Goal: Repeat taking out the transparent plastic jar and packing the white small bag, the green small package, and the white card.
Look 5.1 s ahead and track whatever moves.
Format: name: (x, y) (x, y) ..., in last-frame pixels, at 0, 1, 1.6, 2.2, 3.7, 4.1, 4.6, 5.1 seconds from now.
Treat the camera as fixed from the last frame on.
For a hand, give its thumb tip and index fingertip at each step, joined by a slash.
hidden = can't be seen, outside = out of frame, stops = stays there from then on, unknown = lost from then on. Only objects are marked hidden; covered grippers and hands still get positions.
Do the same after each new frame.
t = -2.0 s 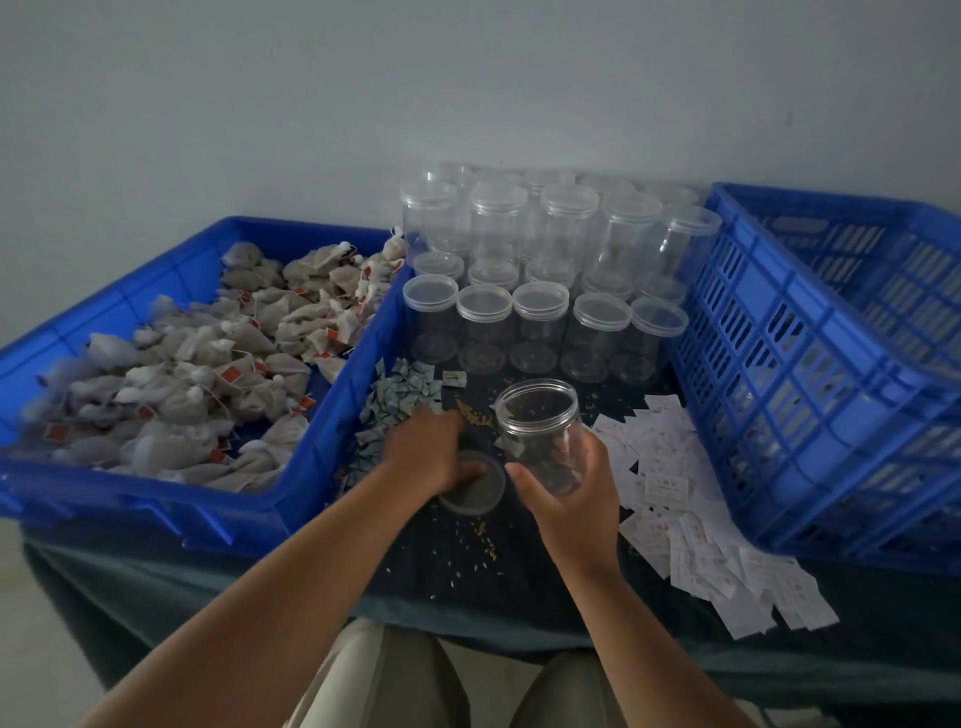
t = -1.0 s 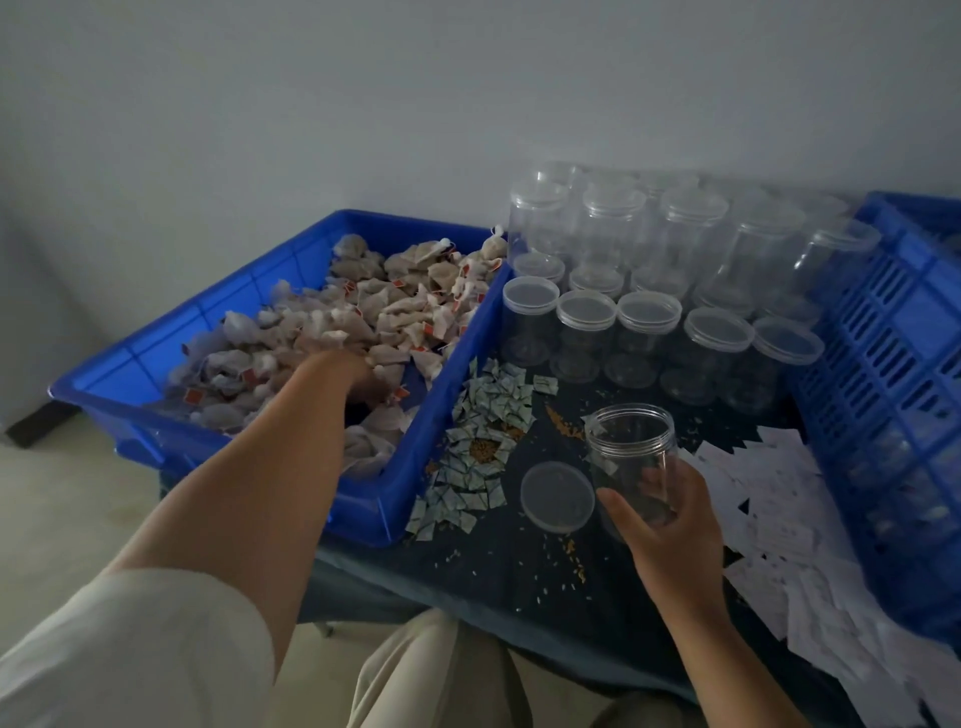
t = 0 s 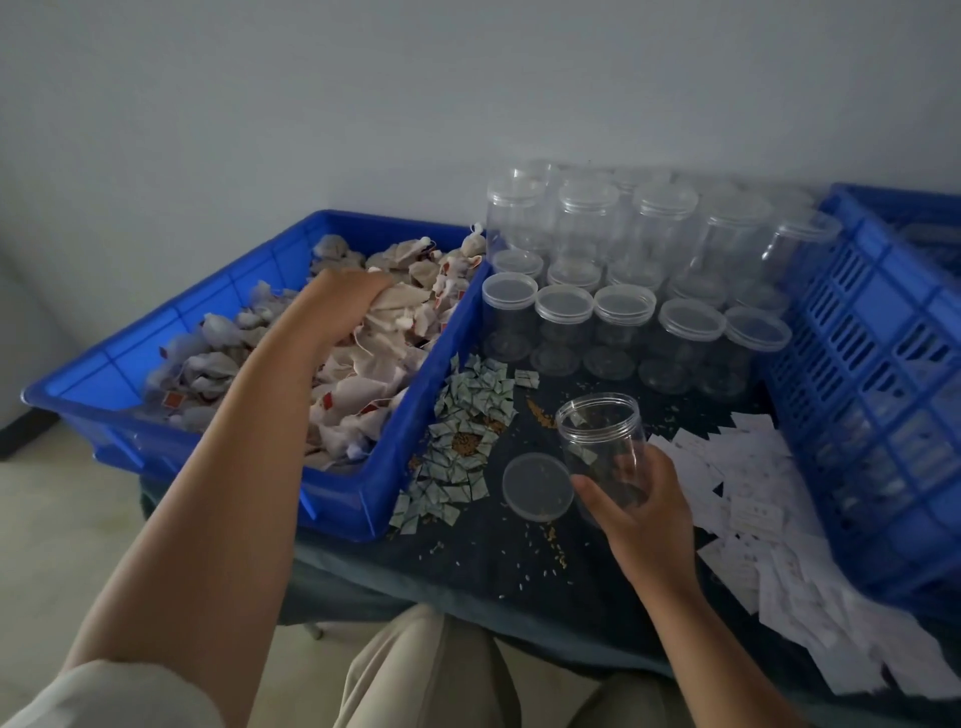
bunch of small white bags: (375, 300) (591, 344) (615, 356) (615, 392) (611, 481) stops
few small white bags: hidden hidden hidden hidden hidden (349, 323) (368, 334) (563, 374)
left hand: (387, 284)/(389, 311) (594, 290)/(574, 322) (625, 294)/(606, 324) (642, 344)/(597, 367) (376, 412)/(373, 419) (392, 328)/(371, 321) (398, 310)/(356, 317) (581, 340)/(568, 339)
right hand: (576, 480)/(617, 449) (598, 481)/(623, 446) (593, 482)/(622, 449) (595, 480)/(631, 456) (581, 486)/(615, 455) (581, 488)/(613, 455) (590, 481)/(615, 458) (588, 485)/(612, 456)

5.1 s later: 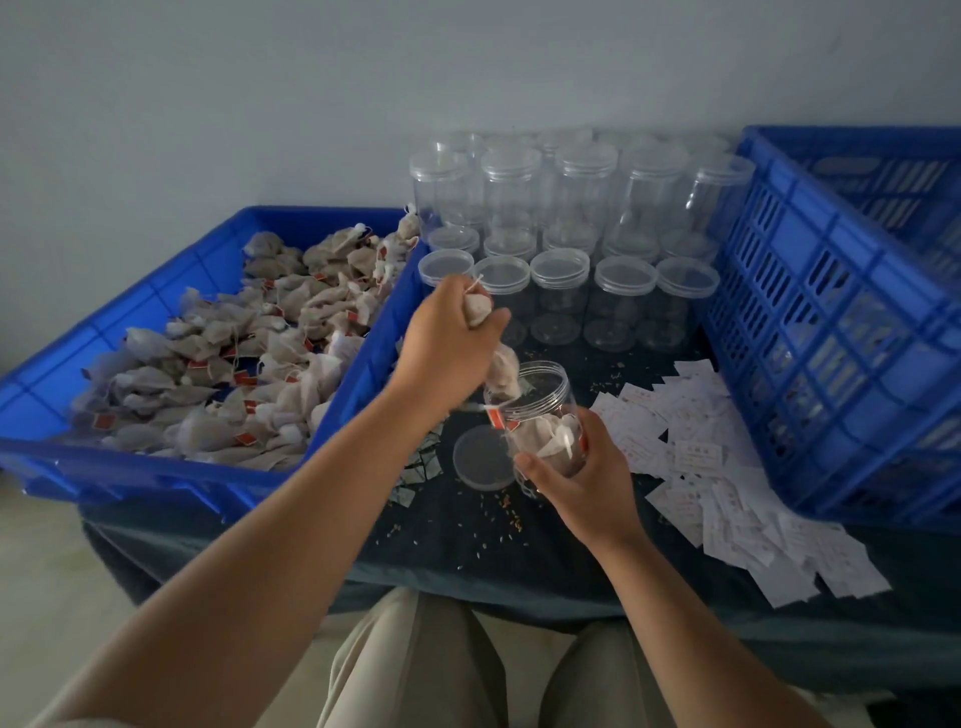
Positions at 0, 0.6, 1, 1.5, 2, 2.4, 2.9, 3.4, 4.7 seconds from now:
transparent plastic jar: (539, 425) (544, 421) (546, 421) (546, 420) (546, 420) (565, 413) (567, 449) (621, 439) (603, 438)
bunch of small white bags: (547, 441) (553, 442) (554, 442) (553, 444) (553, 444) (574, 433) (572, 471) (622, 466) (604, 461)
few small white bags: (491, 342) (514, 348) (542, 402) (543, 406) (543, 407) (562, 401) (560, 439) (620, 421) (604, 416)
small green packet: hidden hidden hidden hidden hidden (442, 375) (573, 445) (635, 429) (618, 422)
left hand: (505, 307)/(490, 307) (512, 312)/(507, 313) (547, 381)/(557, 350) (462, 341)/(477, 346) (436, 410)/(447, 391) (445, 390)/(446, 383) (581, 391)/(580, 386) (588, 449)/(597, 452) (549, 335)/(555, 331)
right hand: (525, 447)/(551, 417) (529, 444)/(558, 408) (531, 444)/(559, 411) (534, 439)/(560, 410) (538, 434)/(560, 408) (546, 445)/(580, 407) (547, 492)/(582, 418) (603, 464)/(630, 436) (594, 453)/(609, 434)

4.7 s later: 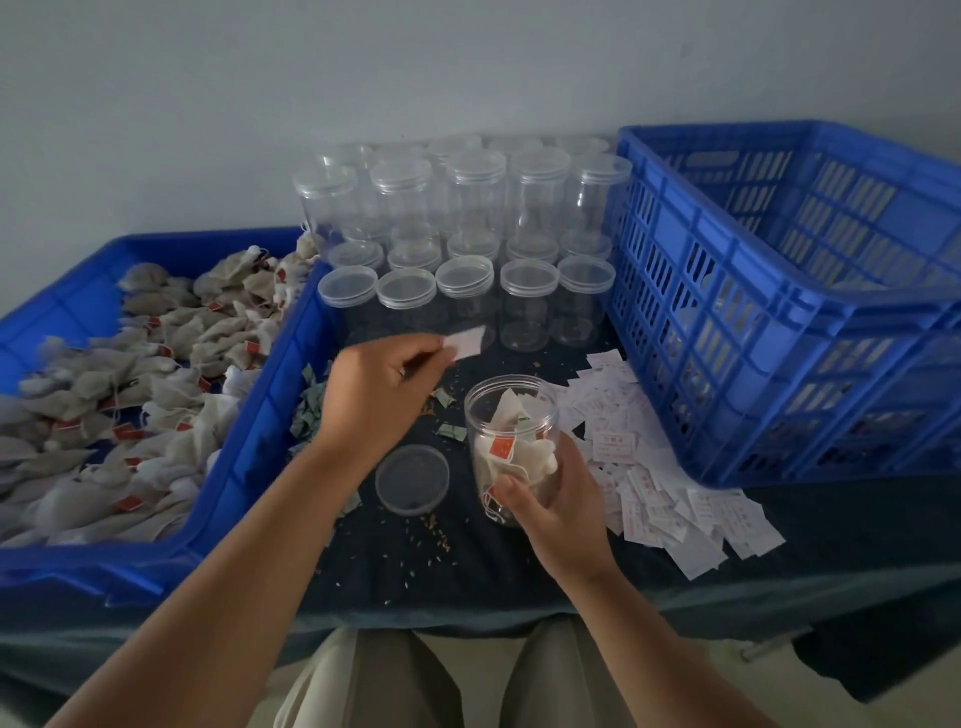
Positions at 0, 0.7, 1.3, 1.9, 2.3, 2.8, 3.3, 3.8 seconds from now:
transparent plastic jar: (514, 446) (509, 451) (482, 463) (492, 483) (485, 477) (494, 482) (497, 481) hidden
clear round jar lid: (411, 479) (413, 479) (418, 406) (471, 436) (473, 432) (481, 441) (479, 440) hidden
bunch of small white bags: (517, 468) (512, 474) (493, 484) hidden hidden hidden hidden hidden
few small white bags: (512, 423) (506, 448) (479, 467) hidden hidden hidden hidden hidden
white printed card: (466, 342) (499, 416) (466, 438) hidden hidden hidden hidden hidden
left hand: (447, 349)/(454, 344) (426, 489)/(412, 457) (434, 390)/(433, 354) (543, 411)/(499, 378) (529, 401)/(538, 415) (533, 447)/(543, 415) (509, 419)/(512, 420) (554, 416)/(556, 409)
right hand: (503, 463)/(521, 440) (498, 469)/(519, 428) (467, 497)/(492, 460) (456, 513)/(486, 456) (467, 503)/(484, 453) (463, 516)/(485, 464) (465, 522)/(490, 462) (466, 489)/(500, 420)

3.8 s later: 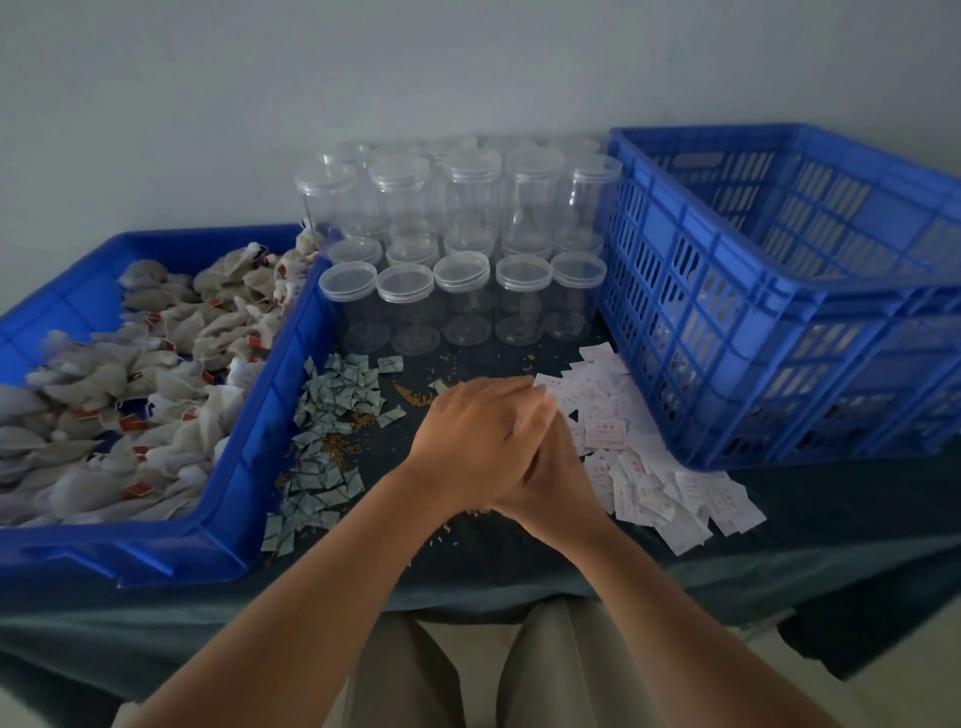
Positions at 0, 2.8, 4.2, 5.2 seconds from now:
transparent plastic jar: (464, 300) (464, 300) (458, 260) (463, 456)
clear round jar lid: (461, 269) (461, 269) (454, 221) (452, 413)
left hand: (550, 400)/(551, 396) (693, 267)/(704, 240) (446, 380)/(430, 421) (520, 387)/(520, 357)
right hand: (466, 472)/(498, 407) (646, 258)/(640, 261) (434, 251)/(463, 184) (431, 504)/(468, 424)

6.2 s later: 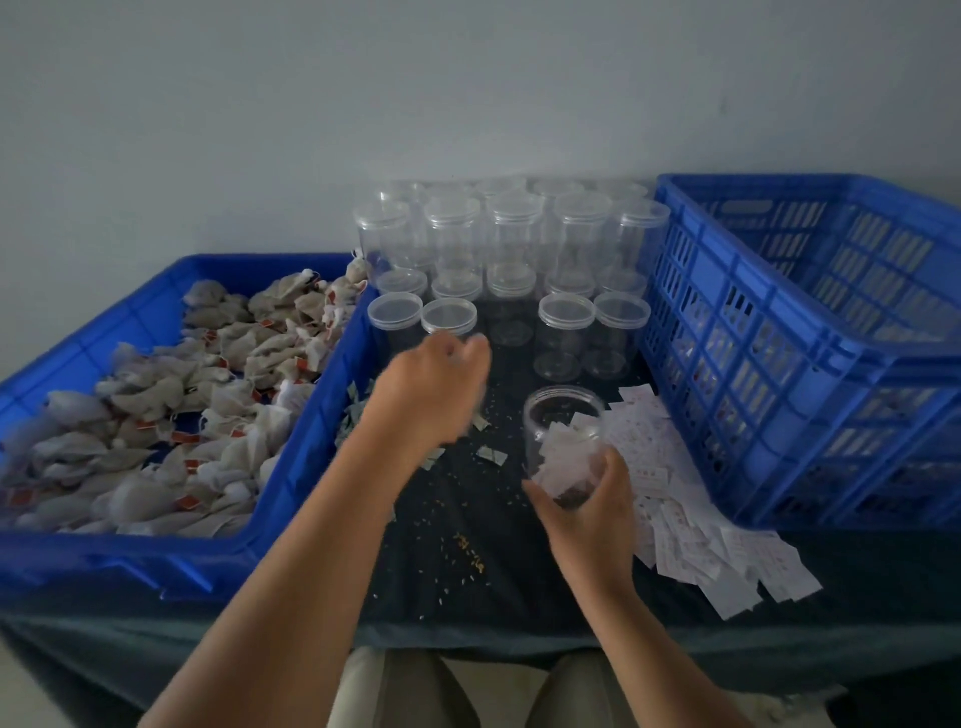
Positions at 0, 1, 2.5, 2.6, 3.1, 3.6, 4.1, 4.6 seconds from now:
transparent plastic jar: (566, 446) (522, 461) (511, 472) (512, 473) (508, 475) (507, 473) (511, 469) (503, 474)
clear round jar lid: (458, 390) (450, 481) stops
bunch of small white bags: hidden (278, 428) (481, 366) (482, 390) (467, 401) (485, 389) (510, 475) (505, 479)
left hand: (483, 385)/(463, 367) (297, 429)/(298, 406) (497, 333)/(494, 324) (501, 356)/(502, 347) (501, 365)/(500, 370) (516, 344)/(499, 369) (473, 349)/(486, 380) (283, 424)/(286, 418)
right hand: (524, 484)/(588, 446) (494, 518)/(538, 466) (482, 524)/(524, 466) (483, 524)/(525, 465) (481, 527)/(523, 473) (482, 529)/(522, 477) (485, 525)/(526, 464) (480, 533)/(517, 468)

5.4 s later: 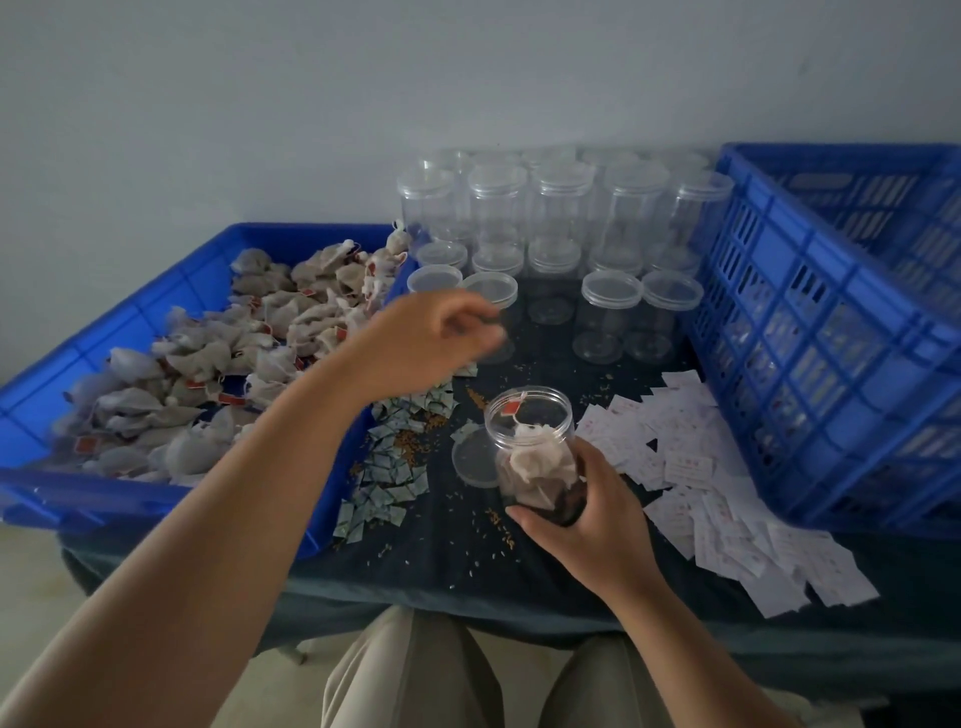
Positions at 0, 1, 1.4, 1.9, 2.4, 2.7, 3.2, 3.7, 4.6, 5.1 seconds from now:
transparent plastic jar: (536, 456) (540, 453) (538, 454) (549, 450) (552, 445) (556, 444) (616, 460) (666, 452) (641, 460) (622, 466)
bunch of small white bags: (539, 473) (543, 472) (541, 472) (549, 468) (551, 463) (555, 462) (615, 483) (663, 470) (639, 479) (622, 488)
small white bag: (533, 443) (539, 447) (538, 451) (545, 442) (547, 438) (551, 438) (613, 452) (660, 446) (638, 457) hidden
small white bag: hidden (306, 349) (528, 412) (542, 423) (544, 420) (548, 420) (608, 432) (662, 427) (639, 434) hidden
small green packet: hidden hidden hidden hidden (432, 402) (481, 360) hidden hidden hidden hidden
white printed card: hidden hidden hidden hidden hidden hidden hidden (600, 430) (609, 372) (621, 432)
left hand: (502, 336)/(504, 318) (328, 311)/(311, 323) (527, 355)/(531, 354) (425, 415)/(439, 407) (438, 408)/(441, 421) (483, 357)/(475, 365) (552, 363)/(567, 370) (603, 447)/(603, 445) (612, 351)/(610, 345) (507, 437)/(479, 423)
right hand: (511, 514)/(549, 447) (513, 510)/(550, 450) (514, 509)/(551, 453) (522, 501)/(563, 444) (524, 496)/(564, 442) (529, 494)/(572, 441) (583, 516)/(627, 460) (623, 494)/(674, 455) (605, 502)/(658, 465) (594, 517)/(642, 465)

